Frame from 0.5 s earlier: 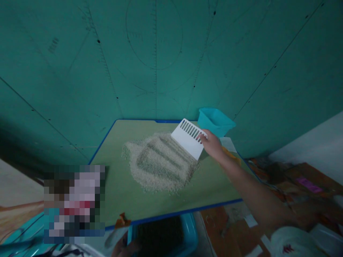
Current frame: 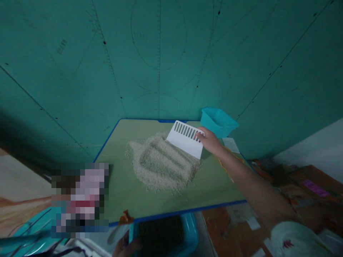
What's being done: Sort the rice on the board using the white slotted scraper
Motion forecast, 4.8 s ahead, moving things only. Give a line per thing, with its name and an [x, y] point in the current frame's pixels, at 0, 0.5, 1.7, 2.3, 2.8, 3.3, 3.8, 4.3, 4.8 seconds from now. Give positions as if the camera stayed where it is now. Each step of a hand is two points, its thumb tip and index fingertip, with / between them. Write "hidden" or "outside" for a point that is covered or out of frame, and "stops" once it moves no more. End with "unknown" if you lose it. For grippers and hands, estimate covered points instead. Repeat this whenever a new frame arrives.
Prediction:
white slotted scraper: [186, 139] [186, 140] [184, 145] [184, 147] [180, 150] [177, 155] [177, 153] [178, 159] [177, 162]
blue tub of dark beans: hidden [165, 235] [164, 239] [164, 239] [164, 240] [163, 243] [162, 245] [163, 245] [161, 248]
right hand: [196, 133]/[194, 135] [197, 134]/[195, 135] [194, 139]/[192, 138] [194, 140]/[191, 139] [191, 143]/[188, 141] [188, 147]/[185, 145] [187, 146]/[184, 144] [188, 150]/[185, 148] [189, 153]/[186, 151]

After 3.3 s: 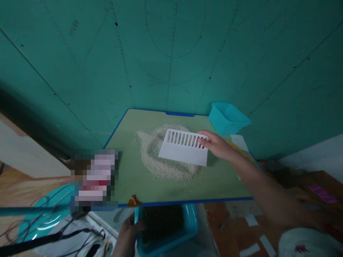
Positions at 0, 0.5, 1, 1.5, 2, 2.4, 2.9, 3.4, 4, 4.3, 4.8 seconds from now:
white slotted scraper: [184, 147] [184, 145] [185, 151] [185, 153] [179, 161] [178, 165] [176, 170] [177, 175] [182, 189] [186, 182] [171, 155]
left hand: [146, 220]/[145, 216] [147, 224]/[148, 213] [147, 224]/[146, 216] [147, 226]/[147, 215] [144, 228]/[145, 217] [142, 230]/[144, 216] [142, 230]/[145, 216] [144, 227]/[145, 213] [146, 228]/[147, 216] [146, 224]/[148, 213] [147, 227]/[148, 214]
right hand: [197, 140]/[194, 138] [195, 139]/[192, 136] [197, 143]/[194, 141] [198, 146]/[194, 144] [192, 154]/[189, 151] [190, 158]/[186, 156] [190, 162]/[185, 159] [189, 166]/[185, 165] [198, 178]/[193, 177] [205, 178]/[198, 178] [188, 155]/[182, 151]

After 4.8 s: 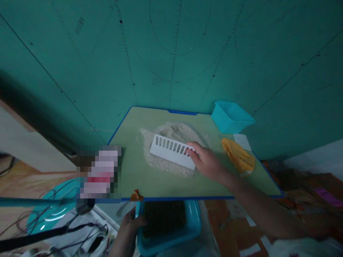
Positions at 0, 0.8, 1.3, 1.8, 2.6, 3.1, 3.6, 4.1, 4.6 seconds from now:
white slotted scraper: [173, 151] [171, 154] [177, 142] [184, 136] [188, 127] [160, 112] [148, 120] [166, 131] [179, 126]
blue tub of dark beans: [168, 225] [168, 225] [166, 225] [166, 224] [165, 223] [163, 219] stops
left hand: [148, 220]/[150, 208] [147, 220]/[150, 208] [148, 220]/[150, 208] [147, 221]/[149, 207] [147, 218]/[148, 207] [142, 218]/[143, 210] [141, 216]/[140, 213] [142, 213]/[142, 211] [143, 211]/[142, 210]
right hand: [190, 151]/[184, 148] [188, 156]/[182, 151] [190, 143]/[186, 138] [194, 135]/[192, 132] [199, 125]/[196, 124] [171, 104]/[168, 104] [160, 111]/[156, 112] [182, 122]/[178, 123] [195, 119]/[191, 120]

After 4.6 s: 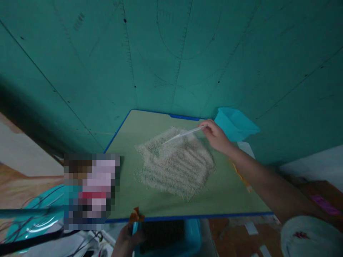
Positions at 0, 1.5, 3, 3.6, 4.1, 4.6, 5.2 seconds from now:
white slotted scraper: [184, 134] [180, 139] [193, 169] [197, 167] [199, 174] [201, 186] [216, 204]
blue tub of dark beans: [167, 238] [170, 245] [170, 243] [170, 237] [171, 244] [174, 246] [176, 244]
left hand: [143, 230]/[142, 228] [147, 234]/[148, 227] [148, 234]/[149, 222] [146, 230]/[147, 224] [148, 234]/[151, 221] [150, 240]/[153, 226] [154, 236]/[156, 224]
right hand: [202, 127]/[198, 128] [193, 129]/[189, 130] [212, 160]/[206, 160] [215, 160]/[210, 160] [219, 167]/[214, 166] [224, 178]/[216, 175] [242, 198]/[234, 197]

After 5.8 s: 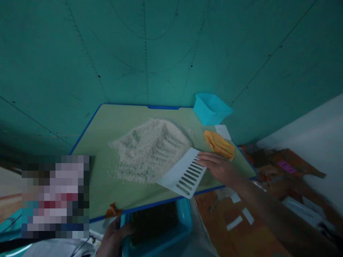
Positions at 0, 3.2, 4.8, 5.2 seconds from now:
white slotted scraper: [184, 173] [171, 128] [178, 121] [178, 127]
right hand: [207, 164]/[195, 165] [183, 128]/[179, 128] [191, 114]/[185, 112] [191, 120]/[185, 119]

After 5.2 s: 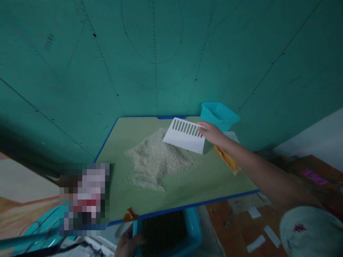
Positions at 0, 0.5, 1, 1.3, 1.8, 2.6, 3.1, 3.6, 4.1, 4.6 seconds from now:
white slotted scraper: [186, 135] [189, 135] [189, 137] [189, 139] [191, 144] [194, 157] [192, 168] [193, 177] [198, 183] [201, 200]
blue tub of dark beans: [167, 233] [170, 234] [170, 233] [169, 233] [169, 233] [168, 238] [169, 237] stops
left hand: [145, 233]/[144, 225] [149, 234]/[148, 224] [150, 231]/[149, 222] [149, 234]/[146, 224] [149, 232]/[145, 222] [148, 234]/[150, 222] [149, 232]/[151, 219] [149, 232]/[151, 220] [150, 231]/[151, 222] [150, 237]/[153, 223]
right hand: [198, 128]/[193, 128] [200, 130]/[196, 129] [203, 132]/[198, 131] [202, 134]/[198, 134] [205, 139]/[201, 139] [212, 151]/[206, 150] [213, 163]/[206, 162] [216, 170]/[208, 171] [222, 175]/[214, 177] [228, 192]/[217, 194]

